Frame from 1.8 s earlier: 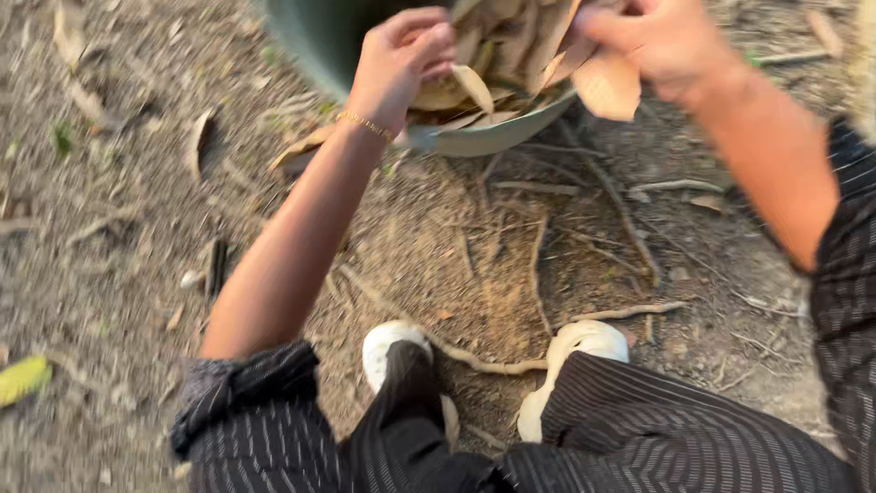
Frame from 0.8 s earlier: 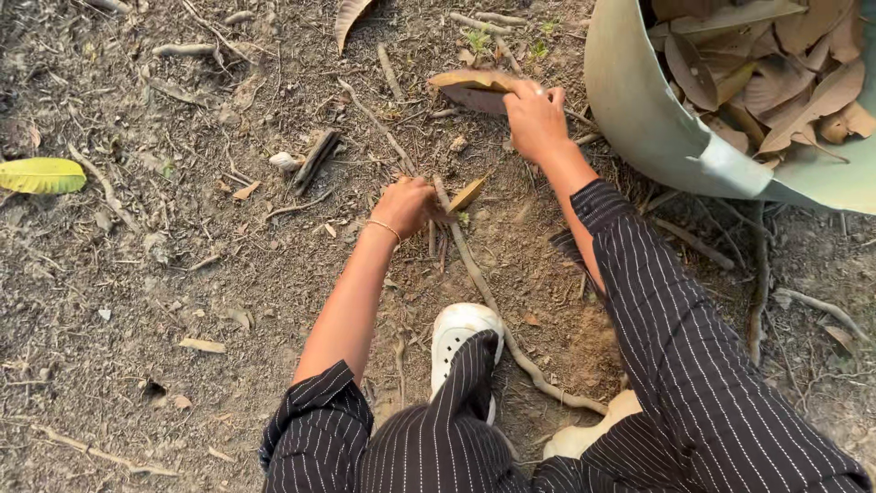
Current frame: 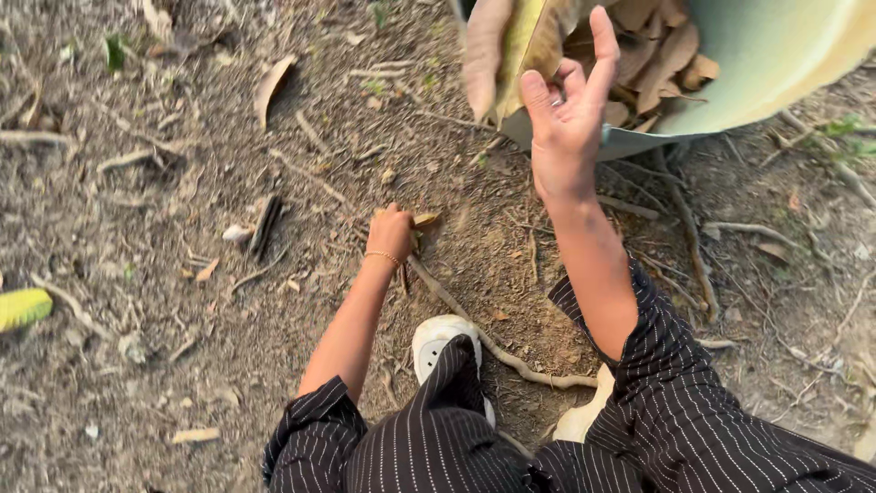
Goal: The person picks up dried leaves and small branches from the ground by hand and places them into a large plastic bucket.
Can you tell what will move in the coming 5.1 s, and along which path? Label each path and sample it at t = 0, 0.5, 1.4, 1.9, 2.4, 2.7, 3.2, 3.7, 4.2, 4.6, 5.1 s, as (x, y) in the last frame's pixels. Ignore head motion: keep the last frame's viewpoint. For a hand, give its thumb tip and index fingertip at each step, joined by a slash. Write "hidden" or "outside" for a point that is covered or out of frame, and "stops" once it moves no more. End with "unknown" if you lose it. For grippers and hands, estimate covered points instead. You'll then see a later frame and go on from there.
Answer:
large green plastic bucket: (657, 55) (657, 55) (657, 55) (657, 55) (657, 55) (657, 55) (657, 55) (657, 55) outside outside outside
small yellow-brown leaf: (424, 220) (411, 202) hidden hidden hidden hidden hidden hidden hidden hidden hidden
small brown leaf: (773, 251) (773, 251) (782, 249) (746, 199) hidden hidden hidden hidden hidden hidden hidden
curved brown leaf: (274, 89) (274, 89) (274, 89) (274, 89) (274, 89) (275, 85) outside hidden hidden hidden hidden
left hand: (406, 229)/(411, 227) (401, 219)/(402, 211) (671, 140)/(669, 103) (686, 128)/(678, 93) (382, 99)/(354, 78) (320, 106)/(295, 92) (358, 63)/(334, 29) (519, 60)/outside (493, 114)/(483, 108) outside outside
right hand: (527, 79)/(592, 21) (565, 128)/(607, 69) (741, 228)/(748, 234) (778, 174)/(769, 181) (603, 120)/(619, 76) (526, 159)/(523, 138) (571, 142)/(578, 124) (736, 118)/(835, 108) (663, 125)/(665, 104) outside (839, 14)/outside

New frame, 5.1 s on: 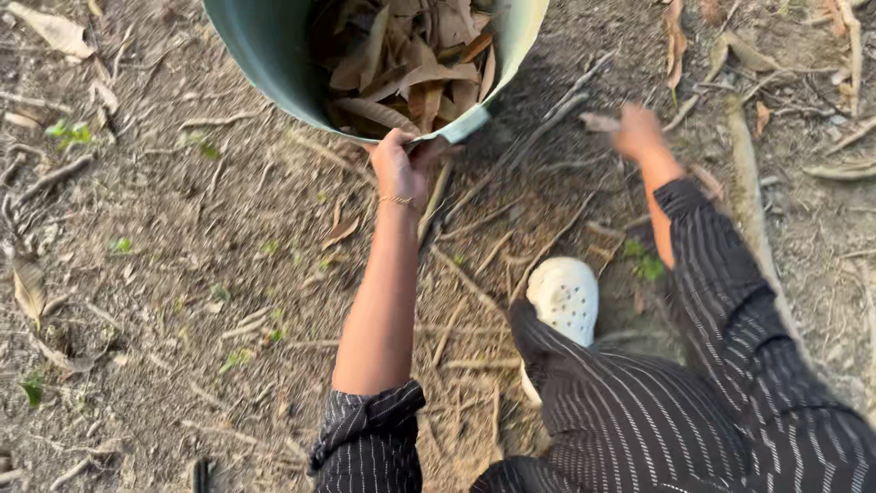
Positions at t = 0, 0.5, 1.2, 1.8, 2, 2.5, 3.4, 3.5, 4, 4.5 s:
large green plastic bucket: (376, 41) outside outside stops
grey-brown dry leaf: (598, 122) (594, 141) hidden hidden hidden hidden hidden hidden hidden hidden
yellow-green leaf: hidden (443, 120) (443, 120) (329, 99) (241, 59) outside (437, 32) stops
long pinkish-brown leaf: hidden hidden (400, 103) (367, 112) (311, 58) hidden hidden hidden hidden hidden
small reddish-brown leaf: (339, 236) (339, 236) (339, 236) (339, 236) (339, 236) (339, 236) (332, 222) (321, 211) hidden hidden
pale crumpled leaf: hidden hidden hidden hidden hidden (361, 105) (357, 113) (355, 104) outside hidden
folded orange-tan leaf: hidden hidden (370, 152) (370, 152) (370, 152) (370, 152) (370, 152) (370, 152) (370, 152) (380, 133)
left hand: (405, 136)/(396, 134) (395, 74)/(388, 76) (360, 136)/(350, 127) (332, 121)/(333, 122) (243, 85)/(246, 91) outside (331, 235)/(329, 232) (319, 224)/(318, 224) (271, 9)/(273, 10) (302, 61)/(307, 62)
right hand: (605, 131)/(616, 112) (638, 149)/(641, 145) (452, 75)/(451, 63) (425, 147)/(425, 145) (366, 130)/(370, 127) (367, 135)/(363, 128) (360, 147)/(353, 147) (352, 138)/(347, 137) outside (395, 138)/(385, 121)

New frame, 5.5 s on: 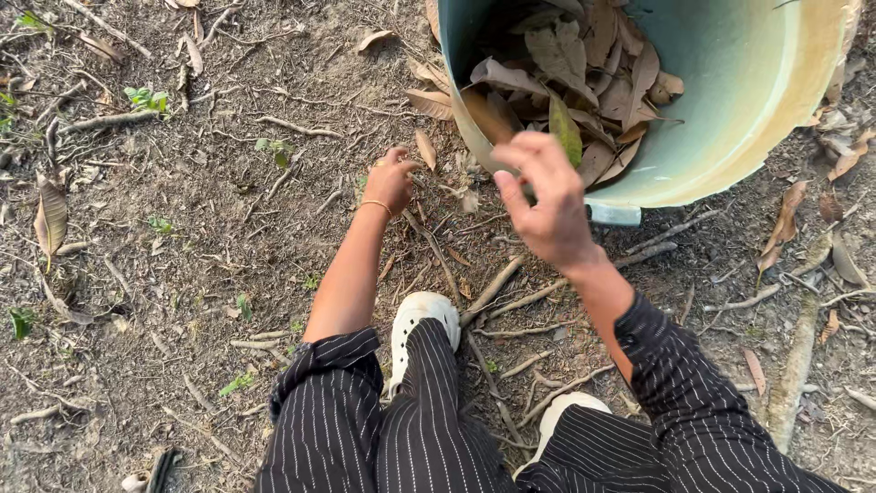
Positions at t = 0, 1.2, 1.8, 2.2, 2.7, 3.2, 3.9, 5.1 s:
large green plastic bucket: (630, 82) hidden outside stops
small pale tan leaf: (426, 148) outside hidden hidden hidden hidden hidden hidden
orange-brown leaf: hidden (502, 144) (502, 144) (506, 159) (477, 27) hidden hidden hidden
shrivelled tan leaf: (430, 74) (430, 74) (430, 74) (430, 74) (438, 76) outside outside hidden
left hand: (407, 183)/(418, 176) outside (411, 93)/(415, 97) (411, 95)/(431, 76) (431, 94)/(432, 84) (433, 17)/(442, 13) outside (376, 60)/(379, 59)

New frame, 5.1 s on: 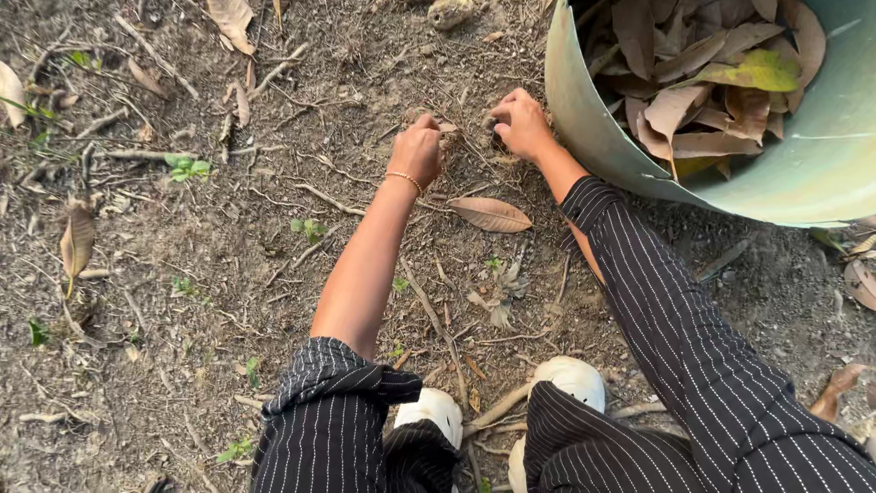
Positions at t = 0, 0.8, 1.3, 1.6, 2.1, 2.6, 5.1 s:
large green plastic bucket: (725, 96) (725, 96) (725, 96) (725, 96) (789, 64) outside outside
flat oval tan leaf: (490, 214) (471, 216) (501, 219) (762, 186) hidden hidden hidden
small curled tan leaf: (441, 127) (456, 122) (489, 85) (712, 66) hidden hidden hidden
left hand: (433, 144)/(436, 142) (439, 129)/(448, 125) (468, 101)/(476, 89) (638, 45)/(636, 10) (644, 142)/(625, 94) (828, 63)/(788, 11) outside
right hand: (500, 125)/(492, 116) (466, 219)/(463, 201) (509, 207)/(516, 197) (833, 193)/(840, 204) outside (812, 258)/(832, 252) outside

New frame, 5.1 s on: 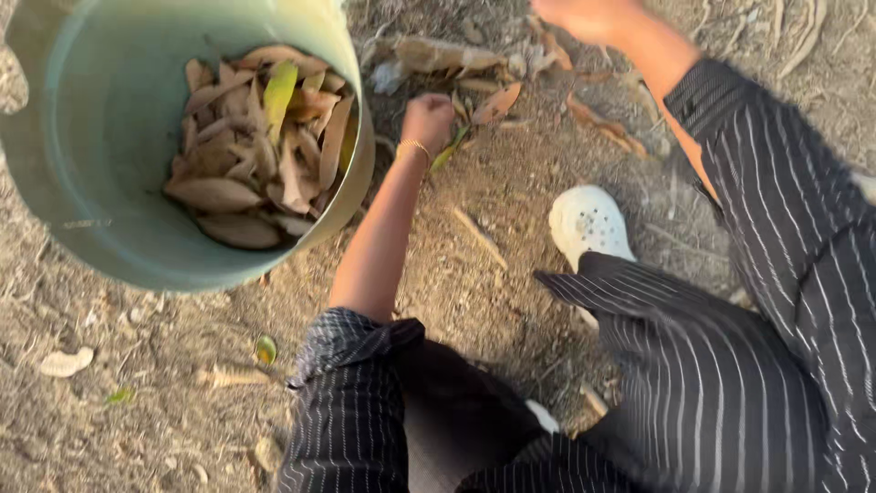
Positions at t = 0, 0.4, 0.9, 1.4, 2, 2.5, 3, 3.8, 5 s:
large green plastic bucket: (192, 130) (192, 130) (192, 130) (192, 130) (192, 130) (192, 130) (257, 151) (189, 311) outside
orange leaf with dark spots: (497, 104) (497, 104) (498, 111) (492, 107) outside (343, 142) hidden hidden hidden
bunch of long curled brown leaves: (605, 126) (586, 115) (577, 83) (544, 46) outside (282, 58) hidden hidden hidden
pale beige pointed leaf: hidden hidden hidden hidden hidden hidden hidden (297, 195) (292, 160)
narrow yellow leaf: hidden hidden hidden hidden hidden hidden hidden (274, 209) (284, 176)
tan dry leaf: hidden hidden hidden hidden hidden hidden hidden (240, 420) (242, 368)
left hand: (450, 108)/(451, 103) (478, 128)/(475, 115) (470, 125)/(468, 108) (465, 121)/(462, 114) (359, 42)/(355, 46) (294, 151)/(277, 154) (359, 181)/(339, 164) (149, 413)/(151, 407) (265, 363)/(273, 380)
right hand: (551, 21)/(555, 20) (602, 139)/(611, 134) (594, 96)/(597, 80) (543, 71)/(556, 61) outside (272, 11)/(266, 29) outside (154, 212)/(163, 210) (322, 181)/(307, 184)

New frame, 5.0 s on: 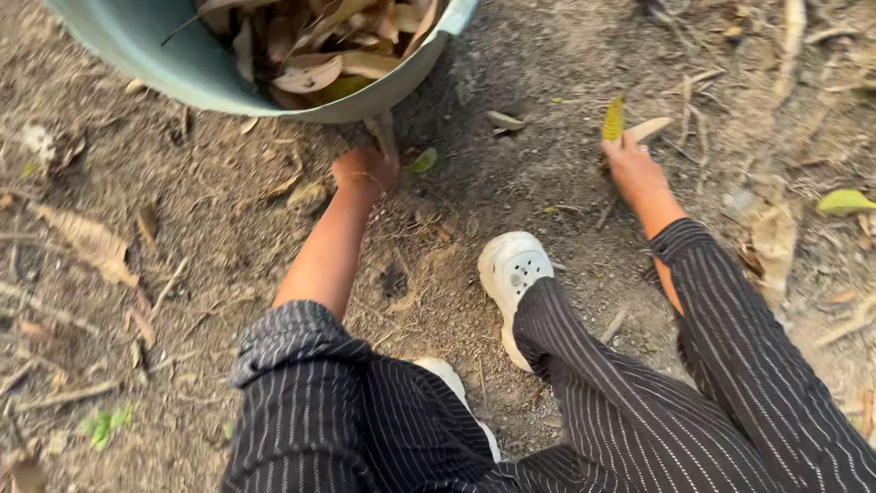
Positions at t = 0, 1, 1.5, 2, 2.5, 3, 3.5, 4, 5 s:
large green plastic bucket: (274, 27) (274, 27) outside outside outside outside outside outside outside
pale beige pointed leaf: (643, 131) outside hidden hidden hidden hidden hidden hidden hidden
narrow yellow leaf: (613, 120) hidden hidden outside outside outside hidden hidden hidden
tan dry leaf: (382, 134) (371, 186) (159, 14) hidden hidden hidden hidden hidden hidden
large ribbed tan leaf: (89, 242) (89, 242) (89, 242) (89, 242) (89, 242) (112, 244) (115, 221) outside hidden
small rolled brown leaf: (146, 226) (146, 226) (146, 226) (146, 226) (146, 226) (146, 226) (73, 213) hidden hidden
left hand: (394, 158)/(372, 169) (358, 252)/(351, 248) (222, 114)/(229, 128) (116, 118)/(122, 132) unknown
right hand: (616, 163)/(607, 147) outside outside outside outside (171, 212)/(160, 195) (99, 189)/(87, 192) (3, 13)/outside (74, 57)/(86, 56)

